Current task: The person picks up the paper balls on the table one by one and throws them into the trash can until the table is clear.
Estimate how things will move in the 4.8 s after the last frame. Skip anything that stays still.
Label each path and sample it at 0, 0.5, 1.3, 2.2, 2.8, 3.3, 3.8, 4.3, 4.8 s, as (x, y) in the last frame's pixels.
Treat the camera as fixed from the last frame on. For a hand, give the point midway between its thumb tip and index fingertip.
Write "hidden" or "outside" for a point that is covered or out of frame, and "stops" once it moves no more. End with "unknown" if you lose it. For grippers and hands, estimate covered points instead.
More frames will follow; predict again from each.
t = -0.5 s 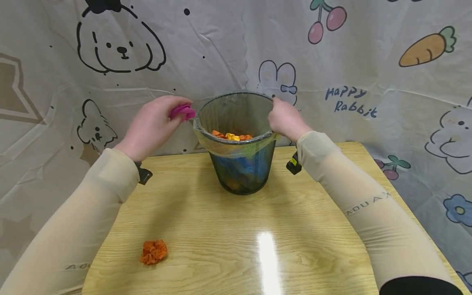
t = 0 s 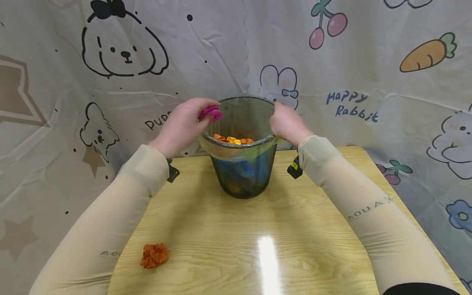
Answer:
pink crumpled paper ball: (212, 114) (231, 120) (233, 123) (259, 164) stops
left hand: (212, 113) (230, 119) (231, 121) (227, 117) (187, 137) (178, 184) (177, 218) (165, 252) (159, 255)

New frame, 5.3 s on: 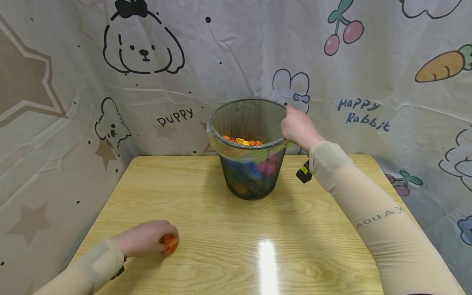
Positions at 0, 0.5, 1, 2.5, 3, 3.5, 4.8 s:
orange crumpled paper ball: (169, 243) (167, 208) (167, 170) (199, 110) (224, 106) (242, 115) hidden
left hand: (170, 241) (170, 205) (172, 166) (201, 109) (224, 106) (242, 114) (248, 116)

